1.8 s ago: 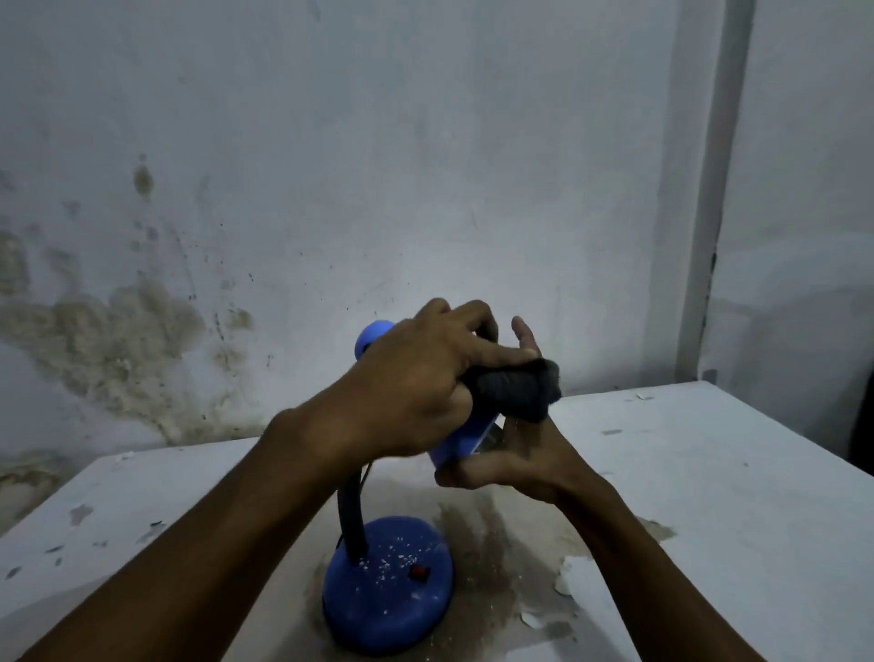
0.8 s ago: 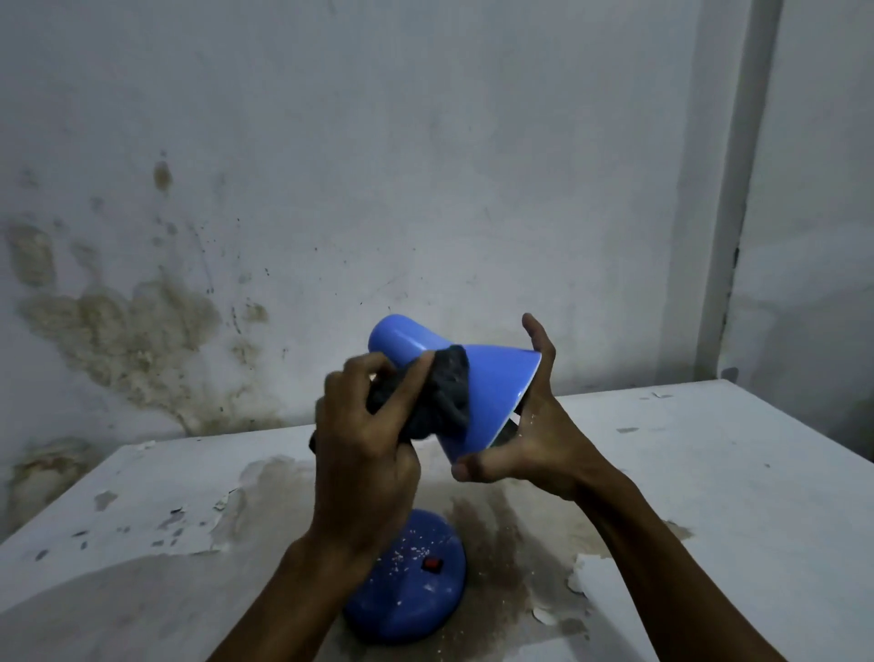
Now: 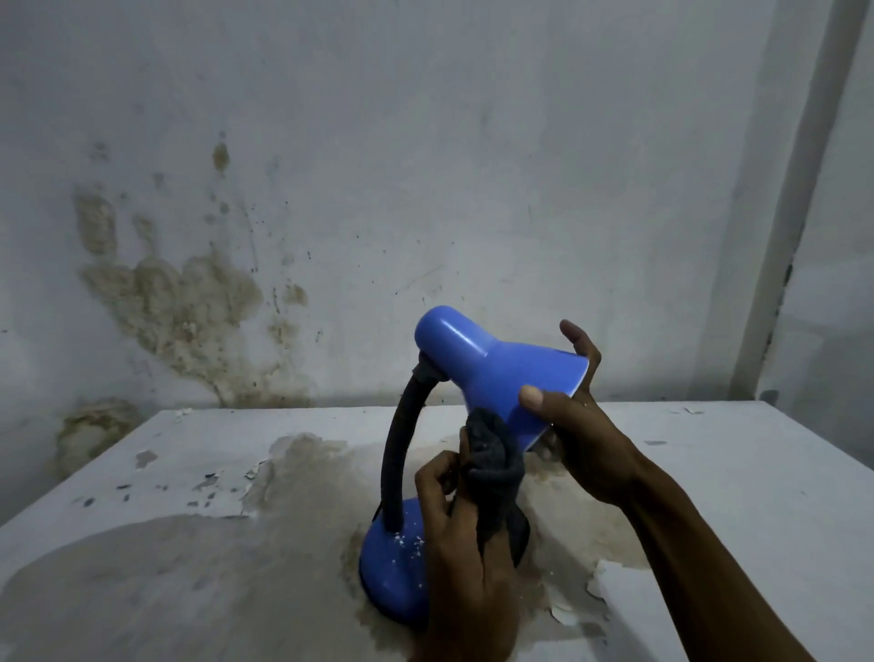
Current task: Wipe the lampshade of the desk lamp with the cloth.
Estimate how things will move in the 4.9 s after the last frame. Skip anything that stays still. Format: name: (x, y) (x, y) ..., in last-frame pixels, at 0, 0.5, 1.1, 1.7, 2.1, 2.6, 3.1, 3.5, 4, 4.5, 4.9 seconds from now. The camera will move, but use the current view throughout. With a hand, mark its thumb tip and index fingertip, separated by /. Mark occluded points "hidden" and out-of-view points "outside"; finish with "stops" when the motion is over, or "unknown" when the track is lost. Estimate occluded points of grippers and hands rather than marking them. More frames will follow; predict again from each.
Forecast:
blue desk lamp: (492, 385) (492, 388) (492, 387) (496, 367) (472, 375) (440, 391) (438, 398) (418, 406) (395, 430) (409, 423) (409, 423)
dark cloth: (493, 467) (502, 477) (510, 482) (465, 443) (439, 437) (369, 382) (365, 419) (422, 504) (375, 589) (495, 566) (494, 559)
left hand: (495, 492)/(505, 444) (481, 418)/(506, 419) (474, 431)/(499, 432) (465, 461)/(476, 419) (440, 461)/(449, 418) (358, 427)/(367, 396) (354, 453)/(356, 422) (406, 494)/(395, 479) (382, 489)/(393, 494) (508, 509)/(489, 496) (431, 537)/(430, 506)
right hand: (521, 400)/(566, 314) (518, 406)/(556, 317) (520, 403)/(548, 319) (506, 391)/(542, 324) (476, 400)/(541, 337) (402, 445)/(503, 352) (398, 450)/(505, 361) (387, 468)/(488, 365) (350, 494)/(457, 384) (513, 454)/(484, 468) (483, 511)/(493, 492)

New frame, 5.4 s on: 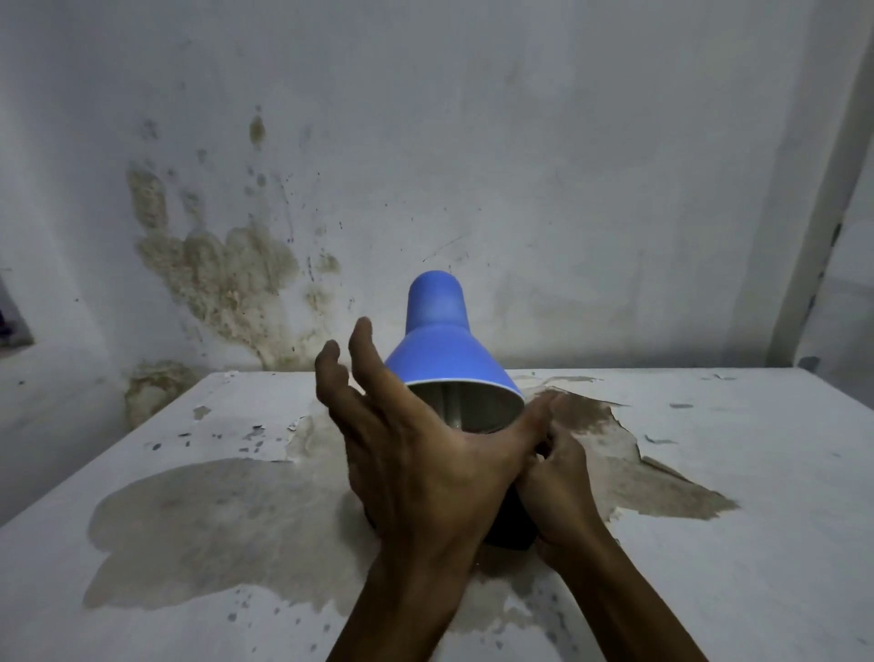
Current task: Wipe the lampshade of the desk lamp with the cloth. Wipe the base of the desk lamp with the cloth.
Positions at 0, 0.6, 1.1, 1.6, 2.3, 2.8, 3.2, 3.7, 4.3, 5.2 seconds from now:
blue desk lamp: (444, 363) (351, 374) (334, 379) (339, 373) (338, 372) (344, 373) (407, 350) (407, 348) (422, 352) (429, 351)
dark cloth: (515, 520) (482, 416) (402, 369) (430, 437) (423, 422) (426, 452) (451, 483) (437, 478) (469, 469) (438, 436)
left hand: (560, 400)/(374, 316) (359, 408)/(281, 336) (348, 408)/(277, 351) (353, 399)/(284, 345) (351, 394)/(278, 344) (366, 389)/(283, 346) (487, 378)/(360, 338) (456, 233)/(335, 211) (386, 206)/(362, 238) (444, 537)/(392, 426)
right hand: (491, 428)/(504, 408) (464, 421)/(493, 376) (390, 374)/(407, 337) (434, 448)/(445, 433) (431, 426)/(426, 407) (439, 458)/(416, 437) (396, 487)/(436, 470) (402, 510)/(440, 461) (442, 505)/(464, 451) (436, 437)/(419, 422)

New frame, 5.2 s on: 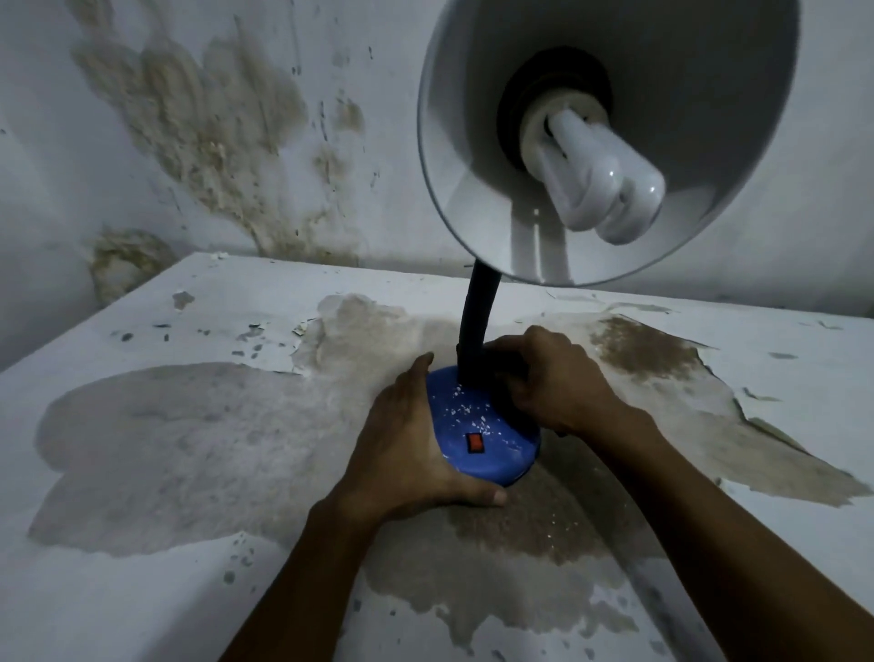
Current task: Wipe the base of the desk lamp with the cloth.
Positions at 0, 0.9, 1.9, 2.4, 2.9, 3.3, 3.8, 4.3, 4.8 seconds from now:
blue desk lamp: (503, 252) (497, 245) (484, 267) (480, 269) (482, 268) (484, 267) (484, 265) (488, 265) (490, 259)
dark cloth: (496, 367) (504, 405) (527, 464) (498, 371) (498, 368) (525, 452) (537, 402) (528, 437) (517, 451)
left hand: (507, 502)/(436, 348) (509, 502)/(436, 353) (499, 495)/(441, 352) (502, 505)/(449, 366) (496, 502)/(453, 368) (500, 502)/(453, 369) (499, 501)/(448, 367) (490, 505)/(445, 367) (451, 502)/(432, 371)
right hand: (494, 370)/(469, 346) (534, 415)/(488, 391) (549, 472)/(514, 438) (527, 382)/(475, 353) (518, 378)/(476, 351) (560, 474)/(526, 434) (556, 417)/(546, 405) (542, 454)/(536, 429) (533, 467)/(524, 439)

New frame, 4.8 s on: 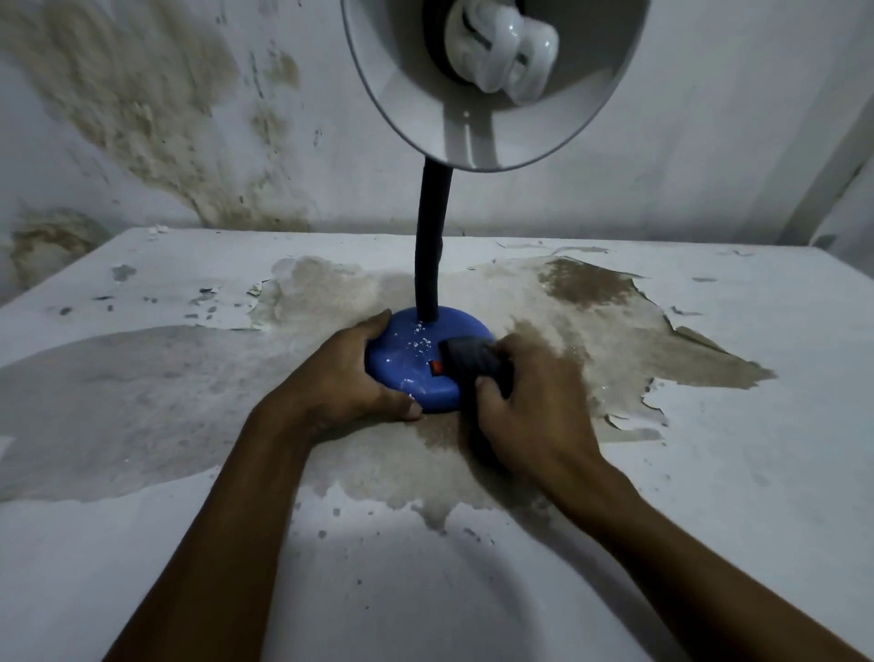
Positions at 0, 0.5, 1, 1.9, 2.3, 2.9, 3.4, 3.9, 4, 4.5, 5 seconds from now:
blue desk lamp: (436, 191) (449, 177) (448, 177) (446, 181) (445, 183) (444, 185) (445, 185) (444, 187) (442, 190) (440, 197) (442, 199)
dark cloth: (474, 364) (480, 322) (453, 352) (459, 349) (475, 371) (480, 370) (453, 398) (438, 416) (466, 392) (455, 392) (487, 381)
left hand: (418, 419)/(391, 310) (441, 419)/(406, 320) (445, 414)/(401, 313) (442, 413)/(407, 315) (439, 418)/(411, 320) (443, 417)/(406, 320) (444, 411)/(406, 316) (438, 406)/(413, 314) (442, 411)/(414, 313) stops
right hand: (489, 375)/(480, 354) (497, 327)/(466, 298) (474, 347)/(432, 331) (464, 344)/(433, 328) (485, 351)/(455, 342) (496, 352)/(472, 328) (474, 422)/(448, 379) (455, 443)/(418, 408) (503, 403)/(455, 367) (468, 396)/(441, 379) (495, 392)/(468, 365)

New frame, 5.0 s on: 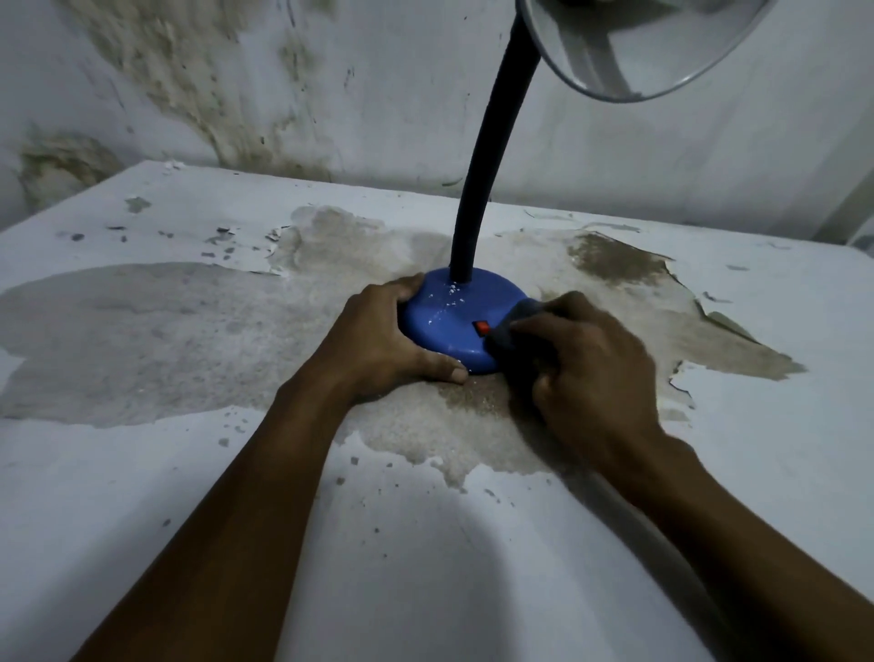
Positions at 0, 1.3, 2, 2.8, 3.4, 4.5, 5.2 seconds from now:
blue desk lamp: (492, 143) (535, 131) (533, 140) (529, 140) (542, 121) (519, 135) (510, 152)
dark cloth: (516, 344) (498, 344) (538, 355) (532, 360) (481, 337) (458, 304) (473, 322)
left hand: (468, 377)/(438, 271) (495, 342)/(465, 298) (551, 374)/(476, 305) (542, 373)/(475, 318) (502, 239)/(504, 270) (432, 311)/(478, 283) (451, 323)/(501, 301)
right hand: (523, 356)/(498, 327) (498, 341)/(454, 327) (577, 343)/(520, 345) (556, 361)/(499, 345) (476, 290)/(502, 254) (474, 379)/(521, 303) (449, 357)/(504, 300)

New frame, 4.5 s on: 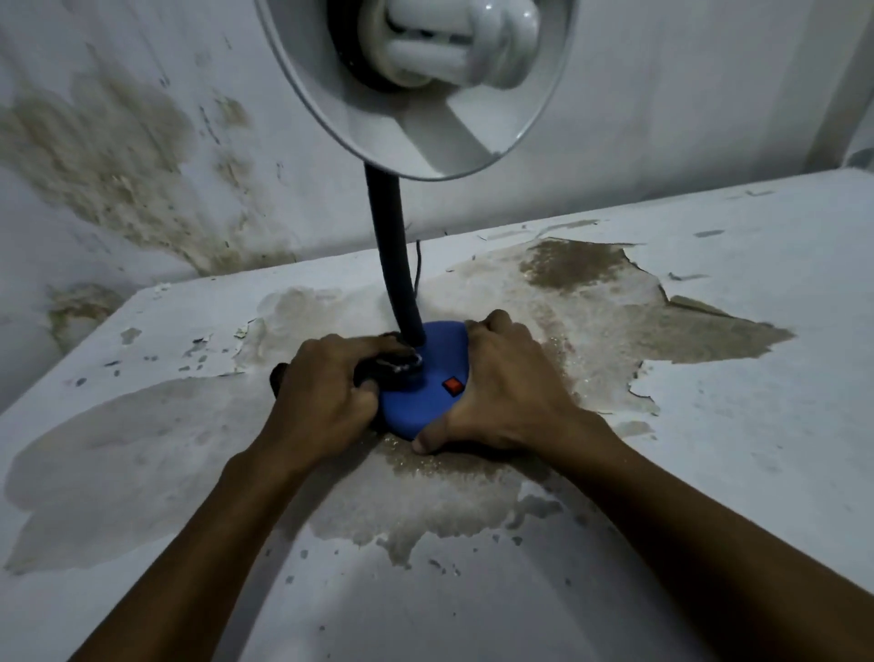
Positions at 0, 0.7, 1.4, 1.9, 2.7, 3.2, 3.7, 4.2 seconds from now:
blue desk lamp: (385, 205) (379, 224) stops
dark cloth: (388, 369) (398, 386) (361, 343) (440, 384) (397, 369) (395, 406) (396, 400) (390, 353)
left hand: (363, 382)/(405, 341) (373, 394)/(424, 357) (365, 346)/(377, 346) (423, 389)/(464, 367) (381, 382)/(436, 349) (374, 406)/(426, 383) (381, 400)/(432, 368) (373, 365)/(426, 342)
right hand: (412, 443)/(459, 346) (372, 432)/(442, 347) (386, 438)/(460, 343) (404, 451)/(487, 284) (406, 446)/(481, 290) (406, 448)/(479, 294) stops

